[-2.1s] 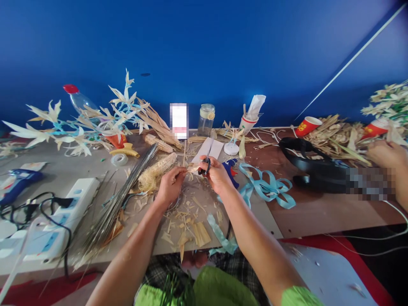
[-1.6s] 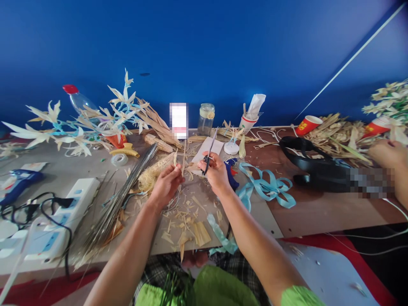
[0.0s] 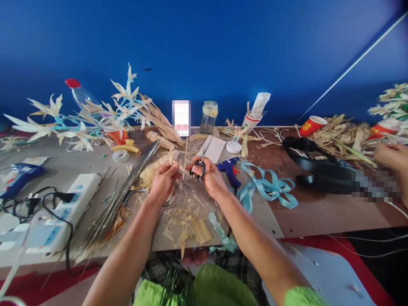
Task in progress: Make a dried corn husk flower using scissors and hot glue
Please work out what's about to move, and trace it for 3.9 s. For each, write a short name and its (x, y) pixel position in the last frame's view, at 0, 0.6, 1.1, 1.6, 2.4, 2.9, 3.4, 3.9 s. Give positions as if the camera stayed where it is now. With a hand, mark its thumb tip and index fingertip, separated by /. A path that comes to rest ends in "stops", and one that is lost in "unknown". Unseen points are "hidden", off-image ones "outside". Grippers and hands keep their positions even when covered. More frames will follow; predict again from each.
black-handled scissors: (200, 165) (195, 167) (194, 168) (198, 170) (194, 175) (192, 177) stops
small corn husk flower: (171, 159) (183, 163) (182, 162) (171, 158) (166, 156) stops
left hand: (180, 164)/(177, 169) (189, 170)/(186, 174) (186, 169)/(183, 175) (176, 163)/(173, 172) (172, 160)/(170, 169) stops
right hand: (193, 168)/(195, 161) (191, 172)/(192, 161) (191, 175)/(190, 162) (192, 174)/(192, 166) (189, 182)/(190, 184) (188, 182)/(189, 185) (185, 186)/(186, 185) (184, 186)/(187, 183)

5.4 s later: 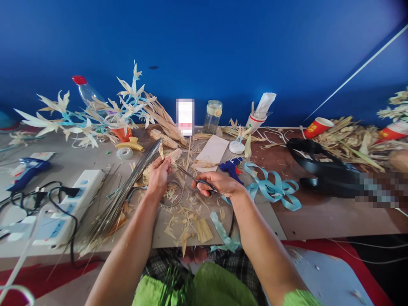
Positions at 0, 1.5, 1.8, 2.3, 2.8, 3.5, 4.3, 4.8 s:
black-handled scissors: (196, 179) (196, 179) (196, 180) (203, 166) (197, 166) (193, 166) (197, 167) (197, 167)
small corn husk flower: (162, 154) (166, 154) (165, 154) (164, 154) (176, 157) (179, 158) (185, 161) (178, 159)
left hand: (171, 158)/(169, 163) (173, 159)/(170, 167) (171, 158)/(169, 165) (174, 158)/(174, 163) (184, 163)/(184, 167) (187, 165)/(184, 170) (191, 168)/(189, 172) (186, 163)/(186, 168)
right hand: (196, 185)/(193, 188) (197, 187)/(196, 188) (198, 189)/(196, 189) (197, 173)/(201, 166) (199, 173)/(202, 159) (199, 168)/(197, 164) (194, 169)/(192, 173) (200, 161)/(198, 168)

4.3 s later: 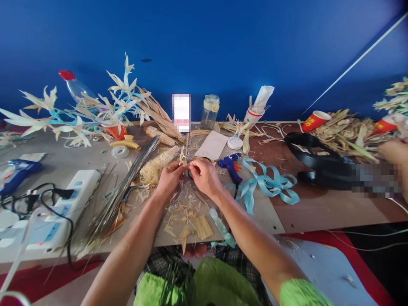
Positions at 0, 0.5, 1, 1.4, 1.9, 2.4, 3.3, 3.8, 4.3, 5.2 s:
small corn husk flower: (183, 159) (176, 156) (183, 158) (179, 158) (182, 158) (187, 159) (192, 160) (192, 160) (192, 160) (185, 158)
left hand: (189, 165)/(187, 169) (184, 161)/(184, 166) (189, 164)/(189, 168) (186, 162)/(186, 166) (188, 163)/(187, 166) (184, 159)/(188, 163) (191, 164)/(191, 165) (191, 164)/(190, 166) (190, 164)/(187, 168) (183, 160)/(180, 164)
right hand: (192, 167)/(190, 171) (198, 158)/(196, 165) (195, 162)/(196, 166) (193, 160)/(193, 166) (197, 162)/(198, 166) (200, 157)/(201, 165) (199, 158)/(201, 168) (198, 158)/(199, 167) (203, 156)/(202, 164) (197, 162)/(195, 161)

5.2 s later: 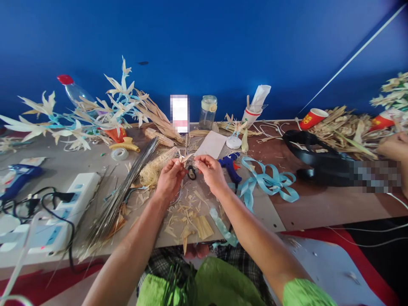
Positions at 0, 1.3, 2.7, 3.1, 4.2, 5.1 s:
small corn husk flower: (184, 159) (192, 160) (179, 156) stops
blue hot glue gun with husk scraps: (230, 166) (230, 166) (230, 166) (230, 166) (230, 166) (236, 156)
left hand: (182, 161)/(179, 165) (193, 168)/(193, 169) (178, 161)/(181, 164) stops
right hand: (196, 162)/(194, 161) (195, 162)/(195, 168) (206, 160)/(203, 156) (200, 161)/(199, 165) (209, 152)/(210, 161) (235, 156)/(234, 155)

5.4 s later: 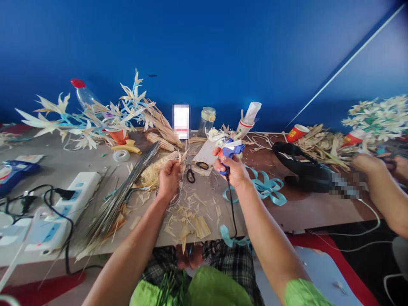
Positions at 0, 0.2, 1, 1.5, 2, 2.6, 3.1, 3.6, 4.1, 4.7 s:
blue hot glue gun with husk scraps: (231, 153) (217, 160) (213, 163) (214, 161) (213, 162) (213, 162) (213, 163) (213, 163) (219, 158) (217, 160)
right hand: (221, 158)/(216, 155) (209, 169)/(205, 167) (201, 173)/(201, 178) (200, 173)/(207, 178) (200, 173)/(206, 179) (200, 173)/(209, 178) (200, 174)/(206, 178) (201, 173)/(206, 177) (208, 163)/(209, 170) (210, 165)/(217, 162)

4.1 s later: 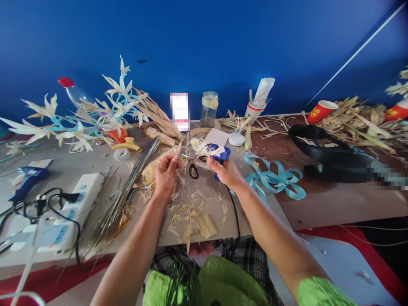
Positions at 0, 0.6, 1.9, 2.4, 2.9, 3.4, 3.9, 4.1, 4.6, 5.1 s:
small corn husk flower: (177, 153) (177, 153) (191, 157) (191, 158) (192, 159) (192, 159) (193, 159) (195, 160) (199, 162) (199, 162)
left hand: (177, 158)/(178, 161) (178, 159)/(177, 161) (190, 163)/(189, 166) (192, 164)/(193, 167) (193, 165)/(194, 169) (194, 165)/(195, 169) (194, 165)/(195, 170) (196, 167)/(196, 171) (200, 168)/(198, 173) (201, 170)/(202, 175)
right hand: (209, 158)/(211, 165) (214, 158)/(222, 154) (194, 174)/(187, 163) (195, 173)/(191, 157) (206, 156)/(209, 169) (203, 160)/(208, 169) (206, 158)/(208, 168) (207, 160)/(204, 160) (204, 158)/(205, 166) (204, 161)/(205, 165)

